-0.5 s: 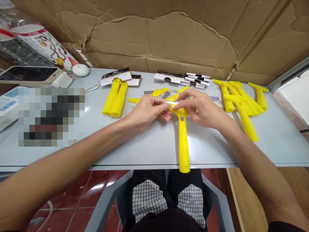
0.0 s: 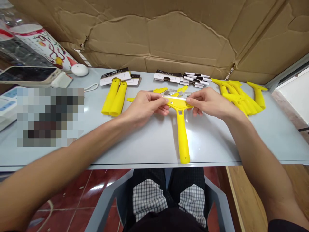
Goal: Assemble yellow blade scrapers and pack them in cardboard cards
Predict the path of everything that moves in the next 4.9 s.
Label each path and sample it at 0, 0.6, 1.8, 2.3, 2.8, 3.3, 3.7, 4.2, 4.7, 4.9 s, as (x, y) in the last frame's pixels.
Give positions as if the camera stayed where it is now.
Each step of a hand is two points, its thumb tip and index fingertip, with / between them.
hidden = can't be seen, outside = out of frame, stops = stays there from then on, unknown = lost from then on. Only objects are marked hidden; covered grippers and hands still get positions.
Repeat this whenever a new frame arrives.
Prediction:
yellow blade scraper: (182, 126) (173, 117) (156, 117) (157, 117) (158, 117) (158, 117) stops
left hand: (170, 101)/(171, 104) (177, 107)/(165, 85) (174, 112)/(169, 110) (175, 115)/(164, 115) (174, 115)/(164, 116) (174, 116)/(164, 119) (177, 118)/(167, 120) (176, 117)/(167, 119) (177, 117)/(168, 116) (178, 116)/(167, 114)
right hand: (183, 102)/(185, 108) (179, 95)/(187, 101) (193, 78)/(195, 91) (201, 110)/(197, 111) (203, 115)/(199, 115) (198, 110)/(198, 113) (187, 108)/(186, 107) (182, 110)/(182, 111) (180, 106)/(186, 104) (193, 92)/(195, 95)

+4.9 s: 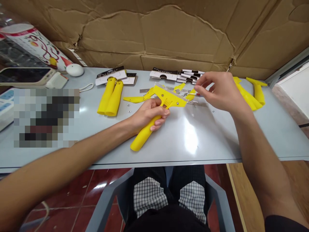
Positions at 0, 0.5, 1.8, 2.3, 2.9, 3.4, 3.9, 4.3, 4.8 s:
purple-handled screwdriver: (198, 95) (200, 95) (194, 97) (195, 95) (194, 94) stops
small metal screw: (178, 103) (177, 103) (172, 99) stops
left hand: (173, 115)/(162, 113) (173, 114)/(161, 113) (169, 108)/(162, 110) stops
right hand: (189, 89)/(192, 92) (203, 95)/(199, 91) (195, 100)/(191, 100) (189, 97)/(185, 96) (186, 93)/(188, 93) (191, 81)/(193, 85) (188, 94)/(196, 96) (191, 87)/(191, 93) (193, 84)/(192, 90)

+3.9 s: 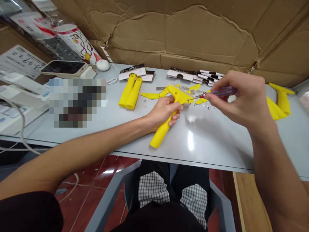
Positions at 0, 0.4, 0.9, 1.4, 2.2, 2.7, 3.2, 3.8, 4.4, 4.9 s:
right hand: (208, 95)/(215, 97) (212, 88)/(211, 94) (214, 86)/(212, 91) (210, 90)/(211, 94) (208, 96)/(213, 91) (207, 95)/(216, 96) (214, 99)/(211, 101) (211, 94)/(207, 89) (209, 96)/(215, 96) (207, 93)/(219, 97)

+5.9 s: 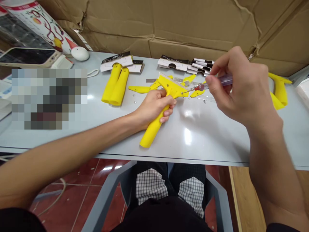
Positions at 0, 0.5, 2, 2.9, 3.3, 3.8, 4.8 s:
right hand: (208, 80)/(214, 79) (206, 79)/(214, 83) (208, 87)/(202, 84) (208, 88)/(206, 88) (216, 71)/(205, 70) (205, 89)/(201, 83) (207, 77)/(208, 87)

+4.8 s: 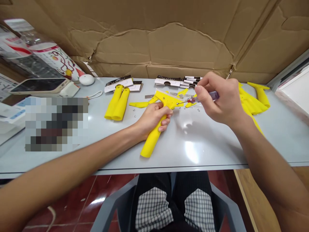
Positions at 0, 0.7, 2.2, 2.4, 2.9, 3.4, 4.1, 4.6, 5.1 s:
right hand: (195, 89)/(198, 97) (199, 85)/(197, 91) (197, 95)/(200, 93) (192, 94)/(200, 95) (197, 89)/(198, 89) (194, 93)/(202, 95) (193, 86)/(214, 98) (190, 90)/(202, 93) (202, 87)/(205, 93)

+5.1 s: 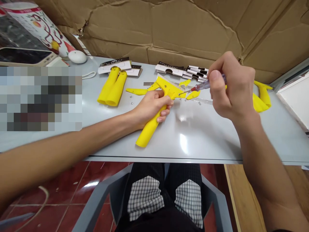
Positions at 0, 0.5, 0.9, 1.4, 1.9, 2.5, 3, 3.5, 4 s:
small metal screw: (179, 95) (178, 94) (178, 94) (178, 94) (178, 93) (177, 90) (177, 88) (179, 92) (179, 91)
left hand: (176, 105)/(169, 101) (175, 104)/(168, 99) (175, 104)/(168, 100) (175, 104)/(169, 99) (174, 103)/(168, 99) (175, 101)/(166, 100) (174, 98)/(165, 98) (176, 103)/(168, 99) (175, 102)/(169, 99)
right hand: (209, 75)/(211, 83) (199, 83)/(209, 80) (199, 80)/(210, 86) (199, 87)/(209, 88) (197, 86)/(210, 87) (196, 83)/(205, 86) (199, 78)/(206, 89) (200, 78)/(207, 84) (195, 83)/(208, 83)

